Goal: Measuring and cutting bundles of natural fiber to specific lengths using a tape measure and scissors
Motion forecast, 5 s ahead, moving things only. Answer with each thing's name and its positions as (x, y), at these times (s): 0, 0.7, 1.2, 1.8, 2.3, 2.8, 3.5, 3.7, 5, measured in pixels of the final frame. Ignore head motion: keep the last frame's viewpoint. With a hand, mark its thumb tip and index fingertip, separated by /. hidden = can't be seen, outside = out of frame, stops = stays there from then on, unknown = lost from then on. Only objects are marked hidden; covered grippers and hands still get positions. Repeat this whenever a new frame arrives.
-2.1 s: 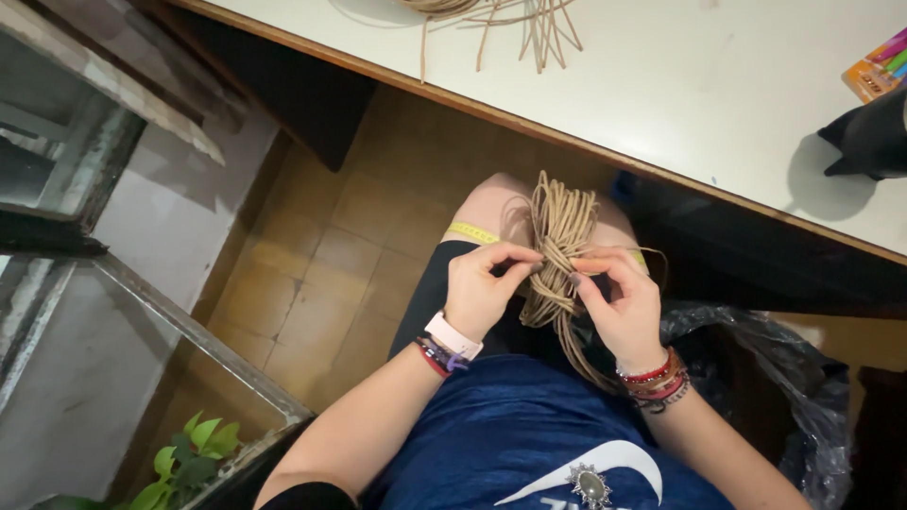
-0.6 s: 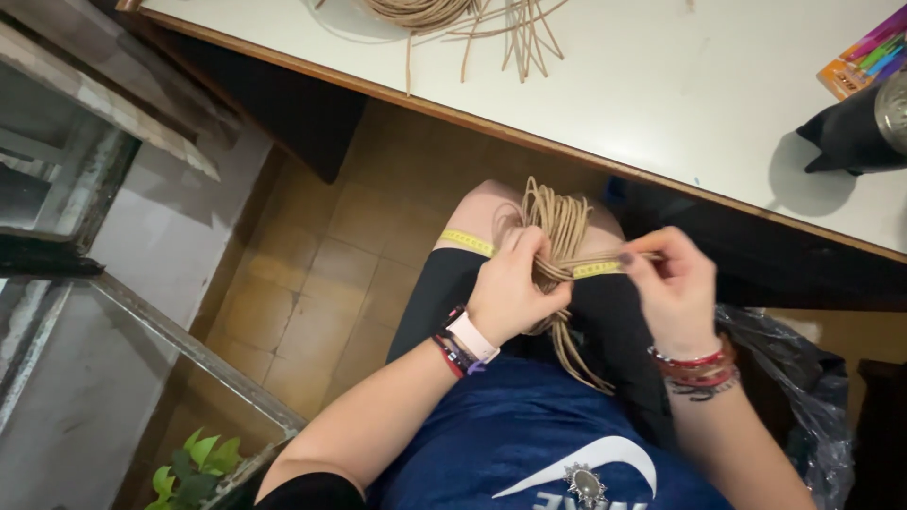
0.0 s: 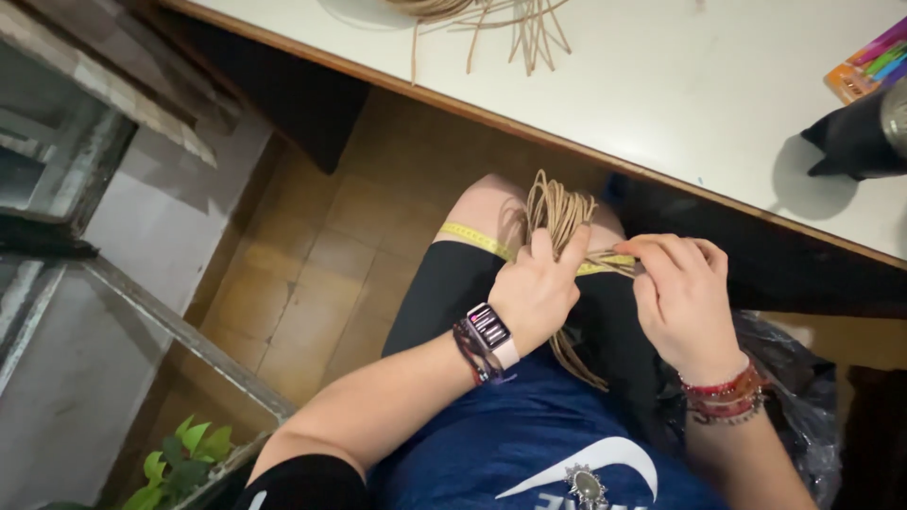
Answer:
coiled bundle of tan fiber: (557, 234) (566, 230) (568, 227) (572, 229) (565, 254) (564, 253) (562, 235) (559, 236) (572, 237)
left hand: (566, 276)/(582, 224) (576, 269)/(591, 233) (572, 270)/(593, 231) (571, 281)/(588, 241) (527, 253)/(543, 247) (534, 257)/(544, 248) (562, 265)/(565, 238) (548, 259)/(555, 232) (543, 264)/(573, 221)
right hand: (644, 266)/(620, 253) (614, 276)/(615, 271) (599, 282)/(602, 237) (618, 271)/(625, 284) (594, 257)/(607, 272) (607, 247)/(595, 269) (641, 248)/(589, 268) (665, 254)/(621, 288) (666, 283)/(682, 268)

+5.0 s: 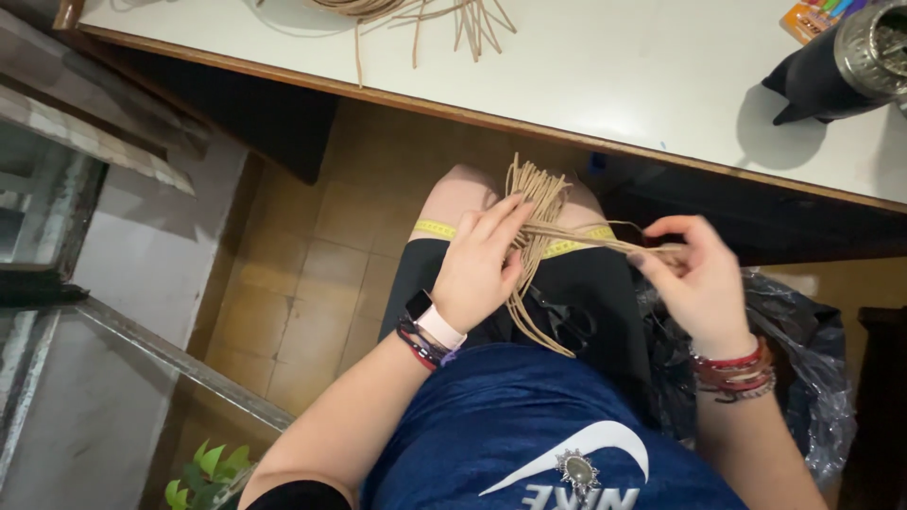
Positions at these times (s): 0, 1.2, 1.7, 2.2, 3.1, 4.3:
coiled bundle of tan fiber: (536, 220) (546, 217) (549, 277) (555, 194) outside hidden
yellow tape measure: (567, 245) (567, 245) (567, 245) (567, 245) (524, 212) (518, 212)
black-handled scissors: (558, 316) (558, 316) (558, 316) (558, 316) (558, 316) (510, 303)
left hand: (508, 251)/(532, 204) (542, 255)/(539, 183) (527, 271)/(538, 191) (442, 157)/(457, 126) (500, 212)/(516, 188) (499, 311)/(495, 294)
right hand: (634, 255)/(649, 237) (561, 250)/(564, 269) (614, 273)/(593, 170) (620, 177)/(618, 148) (601, 217)/(586, 206) (548, 261)/(547, 254)

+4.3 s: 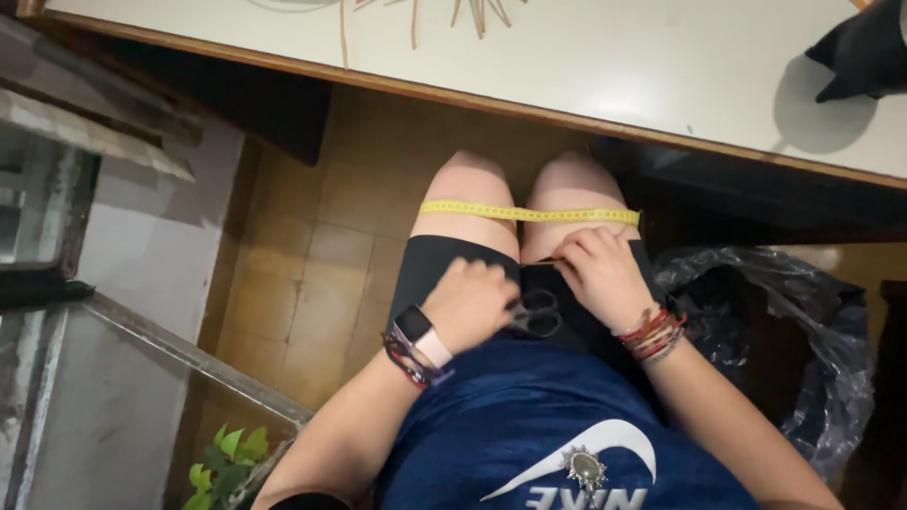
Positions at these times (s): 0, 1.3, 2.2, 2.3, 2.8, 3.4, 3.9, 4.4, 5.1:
yellow tape measure: (529, 215) (543, 286) (550, 293) (563, 291) (530, 291) (546, 298) (541, 294) (509, 275) (509, 263)
black-handled scissors: (522, 312) (495, 314) stops
single long strand of tan fiber: (550, 261) (558, 268) (609, 237) (647, 236) (624, 244) (622, 230) (578, 227) (504, 272) (506, 260)
left hand: (510, 320)/(506, 302) (546, 275)/(556, 240) (521, 305)/(520, 286) (484, 301)/(445, 314) (426, 307)/(429, 308) (451, 287)/(438, 306) (489, 299)/(484, 286) (476, 275)/(480, 244) (379, 224)/(389, 217)
right hand: (560, 266)/(559, 259) (571, 264)/(571, 261) (631, 258)/(625, 266) (672, 258)/(670, 264) (643, 259)/(629, 259) (660, 266)/(648, 271) (616, 264)/(603, 274) (555, 300)/(549, 315) (639, 307)/(629, 319)

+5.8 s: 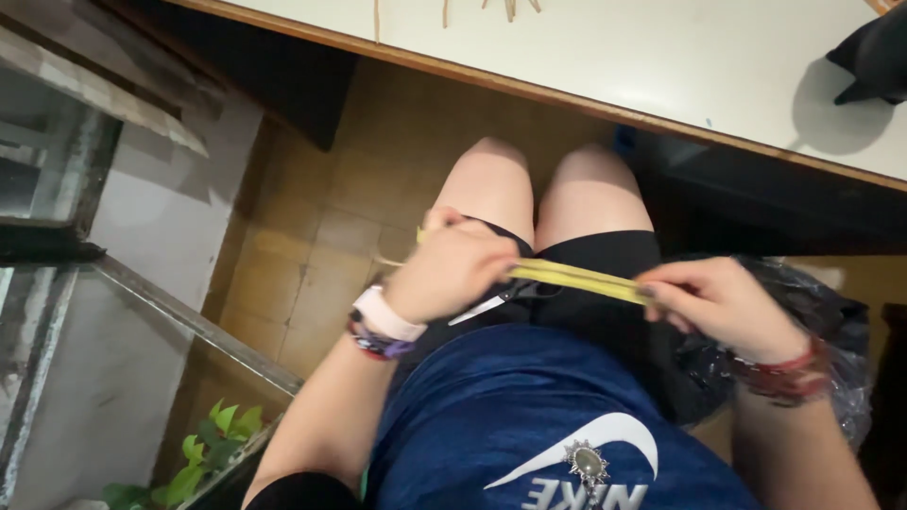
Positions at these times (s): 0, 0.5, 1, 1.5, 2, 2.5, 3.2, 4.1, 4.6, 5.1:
yellow tape measure: (567, 279) (558, 299) (571, 282) (595, 313) (605, 289) (604, 287) (597, 270) (570, 291) stops
single long strand of tan fiber: (567, 269) (558, 290) (570, 272) (597, 300) (596, 282) (594, 280) (631, 267) (612, 249) (597, 239) (593, 227)
left hand: (511, 260)/(505, 274) (516, 275)/(522, 252) (447, 255)/(440, 275) (595, 294)/(588, 302) (491, 270)/(487, 291) (484, 266)/(489, 284) (637, 269)/(632, 266) (516, 222)/(494, 132) (469, 230)/(463, 233) (443, 225)/(443, 231)
right hand: (650, 290)/(633, 294) (623, 300)/(618, 313) (712, 295)/(699, 302) (612, 299)/(603, 305) (711, 295)/(698, 298) (695, 299)/(692, 305) (644, 270)/(639, 265) (682, 276)/(667, 279) (765, 286)/(748, 285) (735, 267)/(722, 269)

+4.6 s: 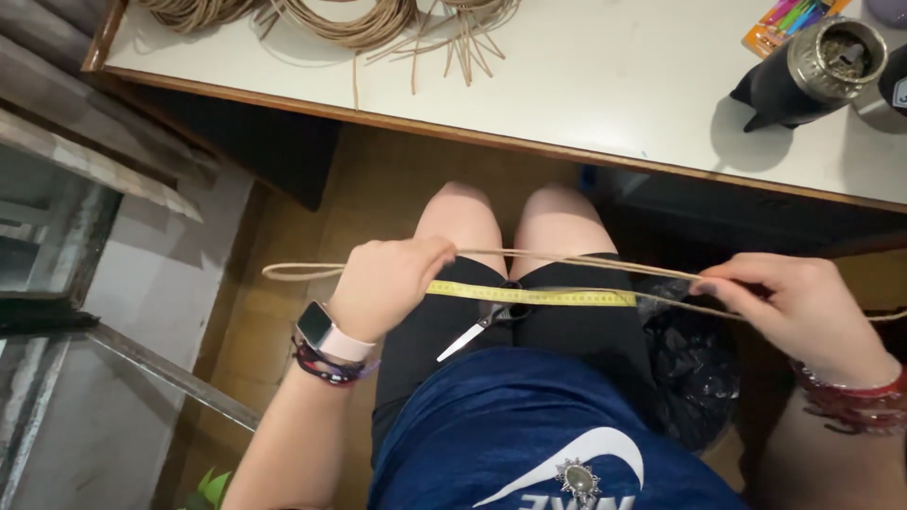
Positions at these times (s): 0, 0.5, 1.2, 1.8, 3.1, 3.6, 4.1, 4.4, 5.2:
single long strand of tan fiber: (560, 258) (556, 248) (541, 259) (568, 241) (407, 247) (538, 249) (530, 248) (443, 302) (574, 257)
left hand: (447, 259)/(442, 263) (424, 259)/(424, 264) (449, 261)/(430, 266) (537, 251)/(558, 261) (593, 329)/(602, 243) (431, 266)/(438, 234) (423, 259)/(404, 264) (563, 315)/(585, 248) (557, 270)/(543, 283)
right hand: (710, 286)/(697, 287) (681, 271)/(673, 275) (659, 281)/(649, 289) (608, 251)/(596, 255) (579, 306)/(574, 311) (698, 284)/(683, 289) (673, 275)/(675, 297) (568, 304)/(575, 311) (603, 254)/(586, 257)

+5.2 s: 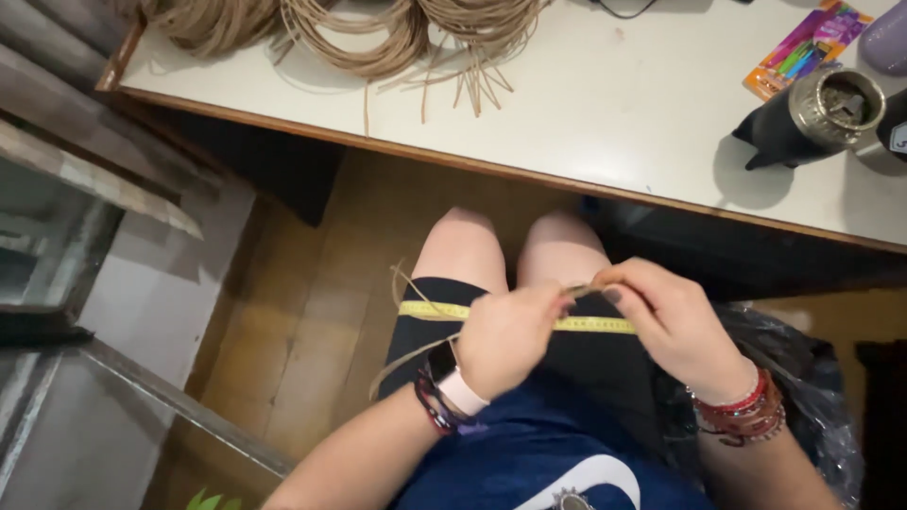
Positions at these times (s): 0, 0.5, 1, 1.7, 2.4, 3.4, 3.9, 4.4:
single long strand of tan fiber: (584, 289) (565, 261) (494, 251) (547, 274) (555, 305) (543, 262) (503, 270) (554, 317)
left hand: (567, 302)/(551, 313) (564, 263)/(590, 267) (318, 188)/(348, 198) (431, 269)/(409, 279) (526, 352)/(520, 265) (546, 269)/(545, 313) (448, 197)/(461, 231) (574, 352)/(559, 288)
right hand: (614, 288)/(596, 290) (575, 268)/(570, 259) (643, 290)/(646, 316) (694, 307)/(709, 330) (598, 315)/(614, 331) (584, 278)/(569, 271) (546, 309)/(546, 336) (588, 334)/(609, 344)

